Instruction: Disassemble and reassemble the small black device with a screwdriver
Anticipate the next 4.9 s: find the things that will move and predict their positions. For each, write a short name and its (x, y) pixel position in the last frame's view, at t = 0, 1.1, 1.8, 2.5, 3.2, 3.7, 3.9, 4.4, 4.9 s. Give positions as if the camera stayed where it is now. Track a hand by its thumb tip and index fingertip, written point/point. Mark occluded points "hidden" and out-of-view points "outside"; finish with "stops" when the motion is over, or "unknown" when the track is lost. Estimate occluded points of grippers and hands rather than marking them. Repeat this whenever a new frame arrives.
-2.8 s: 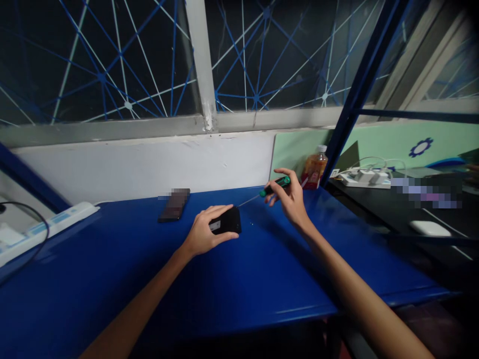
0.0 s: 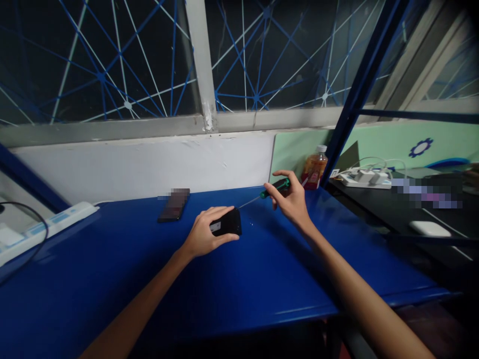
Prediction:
small black device: (222, 223) (222, 224) (222, 225) (215, 234) stops
green and black screwdriver: (271, 189) (270, 190) (270, 190) (269, 196) (270, 197) (263, 200) stops
left hand: (237, 236)/(236, 208) (236, 235)/(235, 208) (237, 236)/(235, 208) (239, 246)/(238, 217) (238, 235)/(238, 217) (234, 227)/(234, 224) stops
right hand: (267, 186)/(275, 177) (264, 190)/(275, 181) (263, 191)/(273, 179) (263, 195)/(267, 189) (262, 195)/(268, 191) (256, 194)/(265, 192) stops

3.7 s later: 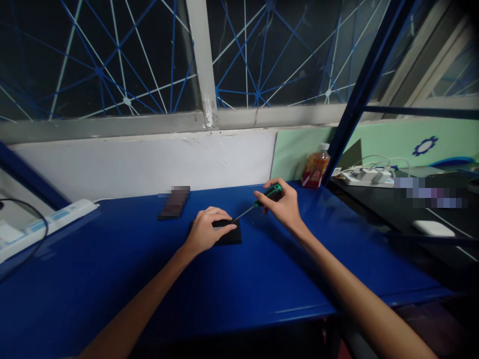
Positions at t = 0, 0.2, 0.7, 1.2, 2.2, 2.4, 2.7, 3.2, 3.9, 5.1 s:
small black device: (215, 232) (215, 232) (215, 232) (215, 232) (215, 215) stops
green and black screwdriver: (264, 198) (264, 199) (264, 198) (264, 198) (274, 192) (271, 192) stops
left hand: (235, 225)/(234, 222) (234, 225)/(232, 224) (233, 222)/(232, 224) (233, 222)/(231, 223) (229, 222)/(228, 199) stops
right hand: (257, 192)/(266, 190) (256, 193)/(266, 191) (257, 192)/(266, 190) (256, 193)/(266, 190) (269, 184)/(278, 181) (266, 185)/(275, 181) (264, 187)/(273, 181) (272, 184)/(272, 177) (269, 186)/(274, 176) (268, 186)/(272, 179)

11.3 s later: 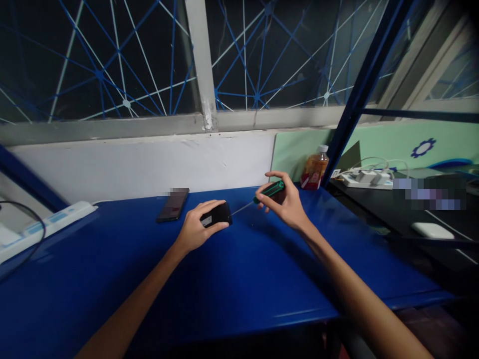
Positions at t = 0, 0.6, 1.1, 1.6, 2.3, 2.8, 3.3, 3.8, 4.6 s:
small black device: (213, 217) (213, 218) (209, 228) (209, 231) (214, 239) (217, 239) (218, 236) (211, 234) (211, 237)
left hand: (226, 223)/(225, 203) (227, 224)/(226, 204) (230, 232)/(231, 213) (232, 237)/(235, 218) (227, 229)/(218, 212) (224, 225)/(227, 220) (225, 221)/(230, 218) (228, 220)/(227, 210) (236, 229)/(235, 231)
right hand: (258, 197)/(267, 178) (258, 199)/(266, 181) (266, 197)/(269, 184) (265, 202)/(265, 190) (264, 201)/(265, 189) (265, 201)/(266, 189) (266, 200)/(267, 188) (265, 199)/(267, 187) (257, 201)/(264, 189)

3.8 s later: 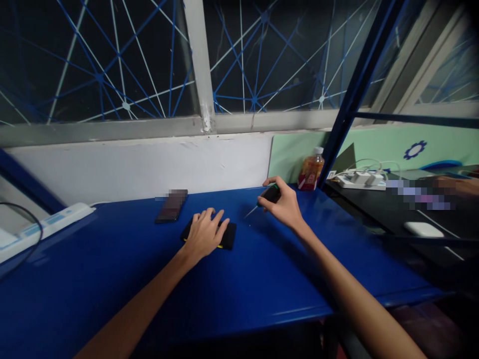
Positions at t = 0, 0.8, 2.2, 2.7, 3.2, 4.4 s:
small black device: (210, 234) (209, 237) (209, 234) (214, 225) stops
left hand: (226, 221)/(225, 211) (234, 229)/(233, 232) (237, 246)/(237, 213) (232, 232)/(230, 201) stops
right hand: (262, 200)/(264, 188) (254, 201)/(261, 190) (261, 194)/(268, 184) (262, 190)/(272, 182) (261, 190)/(272, 182) (266, 188)/(270, 175)

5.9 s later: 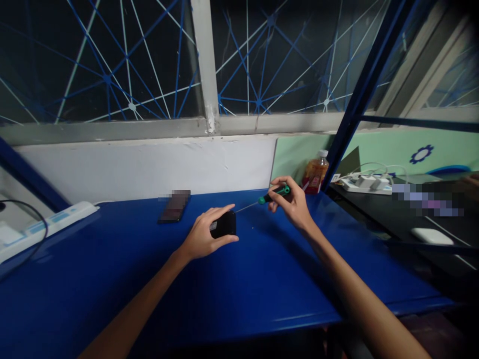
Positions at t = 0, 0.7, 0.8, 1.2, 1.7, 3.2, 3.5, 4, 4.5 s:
right hand: (270, 191)/(275, 185) (269, 192)/(273, 189) (270, 192)/(272, 186) (269, 192)/(272, 187) (269, 191)/(272, 185) (263, 196)/(270, 188) stops

